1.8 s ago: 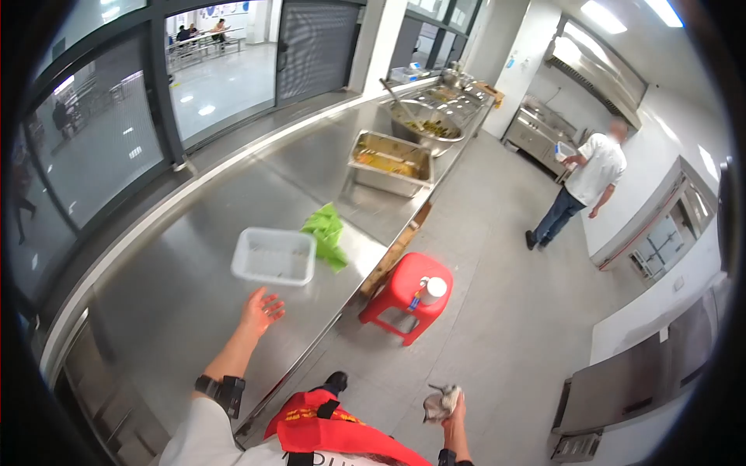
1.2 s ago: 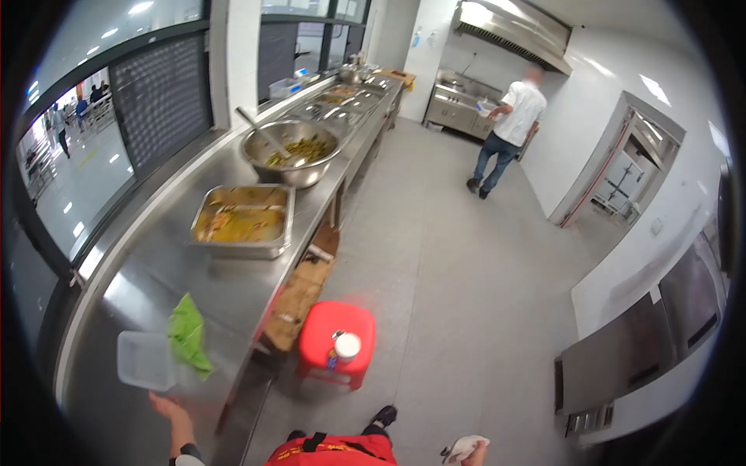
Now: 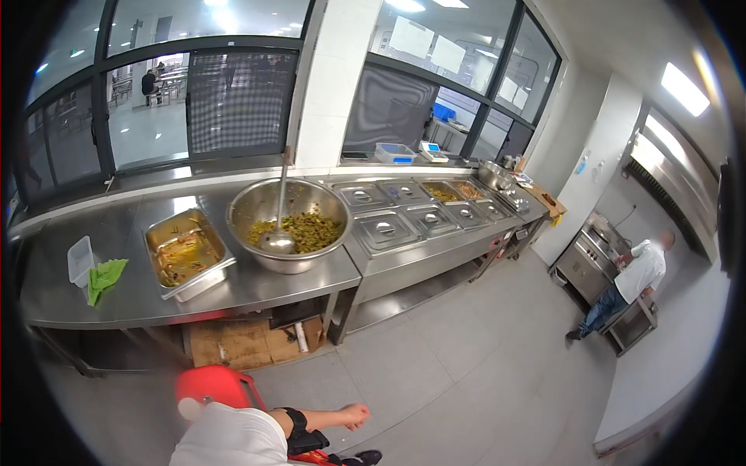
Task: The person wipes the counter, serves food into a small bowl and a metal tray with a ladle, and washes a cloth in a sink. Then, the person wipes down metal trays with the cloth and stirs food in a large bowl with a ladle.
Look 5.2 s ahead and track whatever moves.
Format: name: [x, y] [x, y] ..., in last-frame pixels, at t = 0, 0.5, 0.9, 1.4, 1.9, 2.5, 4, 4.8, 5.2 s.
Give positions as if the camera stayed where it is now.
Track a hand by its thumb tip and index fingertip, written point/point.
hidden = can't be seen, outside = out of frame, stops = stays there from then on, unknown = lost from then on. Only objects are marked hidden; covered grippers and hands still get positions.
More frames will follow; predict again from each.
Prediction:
white cloth: outside [468, 436] [499, 403] [528, 378] [535, 294] [554, 300] hidden hidden hidden

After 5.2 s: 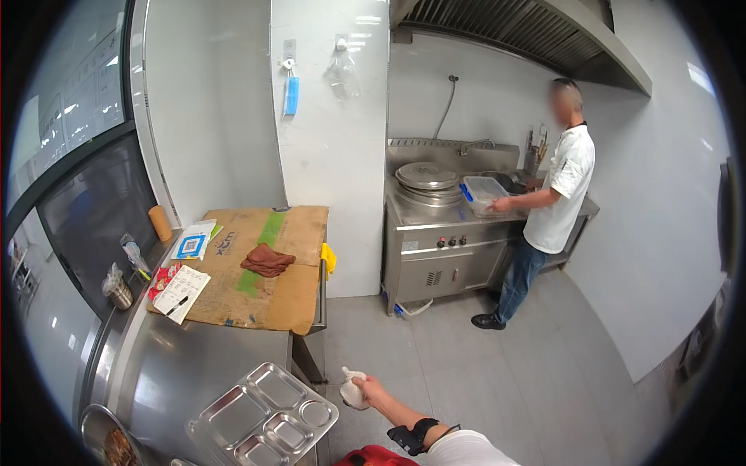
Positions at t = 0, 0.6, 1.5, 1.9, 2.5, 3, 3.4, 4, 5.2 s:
white cloth: hidden [296, 367] [241, 385] [198, 428] [200, 405] [278, 372] [272, 364] [281, 434] [250, 432]

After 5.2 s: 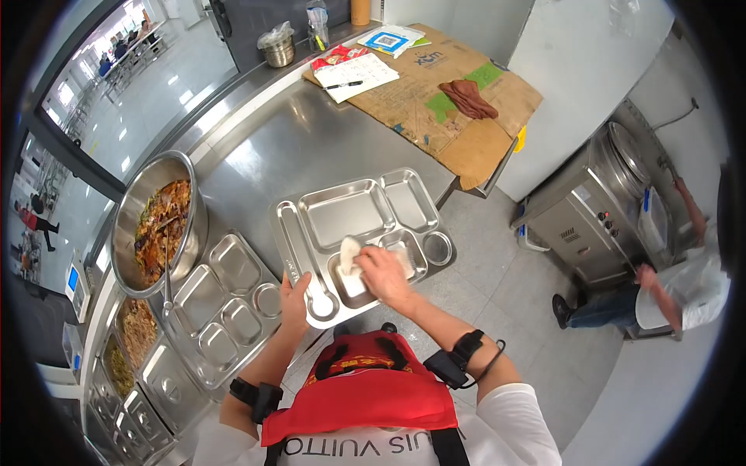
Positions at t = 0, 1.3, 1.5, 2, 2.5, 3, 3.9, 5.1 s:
white cloth: [351, 255] [327, 300] [367, 267] [413, 191] [436, 283] [325, 303] [320, 308] [403, 283]
steel compartment tray: [361, 243] [345, 237] [337, 239] [347, 260] [320, 286] [239, 333] [222, 308] [269, 274]
left hand: [308, 274]/[302, 260] [292, 286]/[287, 263] [282, 292]/[276, 269] [288, 306]/[283, 282] [264, 335]/[254, 310] [209, 386]/[202, 371] [199, 366]/[195, 366] [277, 338]/[288, 315]
right hand: [366, 273]/[362, 261] [342, 302]/[334, 292] [385, 275]/[380, 264] [423, 202]/[424, 192] [426, 247]/[418, 252] [298, 293]/[300, 290] [285, 293]/[295, 279] [397, 265]/[395, 264]

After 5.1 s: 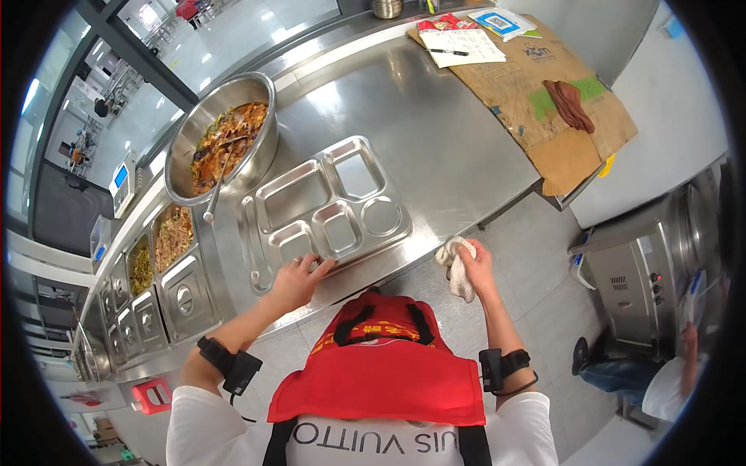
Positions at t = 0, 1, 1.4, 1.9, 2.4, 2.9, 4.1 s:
white cloth: [457, 267] [456, 263] [449, 266] [453, 259] [415, 254] [382, 265] [391, 252]
steel compartment tray: [325, 214] [284, 187] [316, 213] [324, 215] [311, 217] [275, 238] [278, 233]
left hand: [310, 281]/[331, 261] [255, 213]/[265, 188] [303, 270]/[320, 249] [298, 261]/[290, 235] [267, 269]/[252, 260] [239, 287]/[226, 283] [233, 284]/[235, 286]
right hand: [458, 246]/[456, 245] [458, 239]/[456, 237] [451, 243]/[448, 240] [459, 235]/[457, 231] [411, 223]/[409, 218] [364, 243]/[364, 231] [376, 228]/[379, 219]

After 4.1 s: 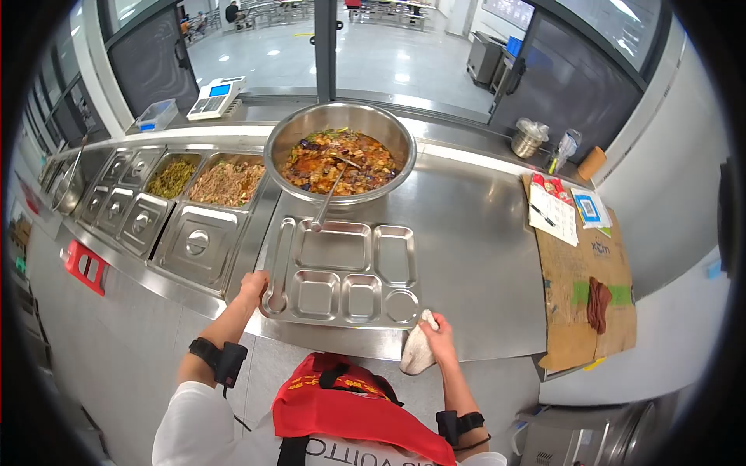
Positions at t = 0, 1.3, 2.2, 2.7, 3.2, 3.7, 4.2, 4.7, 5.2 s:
white cloth: [418, 346] [469, 377] [363, 254] [294, 249] [353, 276] [350, 290] [426, 384] [396, 372] [393, 371]
steel compartment tray: [342, 271] [494, 312] [495, 304] stops
steel compartment tray: [373, 281] [373, 281] [346, 289] [336, 277] [332, 280] [339, 289] [345, 298] stops
left hand: [266, 277]/[266, 280] [368, 292]/[373, 289] [276, 293]/[272, 278] [273, 284]/[270, 272] [273, 280]/[272, 265] [273, 282]/[271, 265] [272, 278]/[271, 263] [271, 274]/[275, 276] [267, 275]/[270, 273]
right hand: [421, 322]/[425, 316] [494, 353]/[486, 354] [365, 250]/[378, 239] [294, 253]/[297, 248] [364, 272]/[365, 265] [341, 281]/[349, 278] [423, 367]/[431, 363] [408, 359]/[417, 358] [406, 360]/[415, 360]

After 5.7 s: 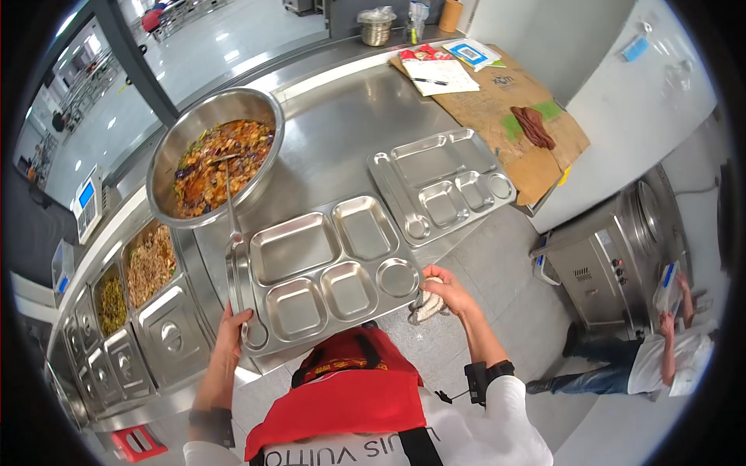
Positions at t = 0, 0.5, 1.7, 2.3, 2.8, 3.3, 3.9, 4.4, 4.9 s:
white cloth: [428, 303] [473, 323] [291, 223] [309, 275] [237, 255] [268, 331] [397, 270] [396, 256] [369, 243]
steel compartment tray: [324, 275] [427, 196] [440, 179] stops
left hand: [251, 311]/[243, 293] [378, 219]/[364, 205] [255, 322]/[244, 311] [253, 319]/[241, 306] [255, 319]/[239, 302] [247, 320]/[236, 302] [240, 322]/[237, 313] [240, 313]/[236, 311] [243, 313]/[231, 317]
right hand: [424, 284]/[422, 279] [494, 303]/[486, 302] [272, 259]/[274, 233] [309, 281]/[303, 277] [237, 279]/[229, 260] [291, 347]/[276, 341] [393, 258]/[394, 249] [389, 253]/[392, 241] [354, 258]/[359, 256]

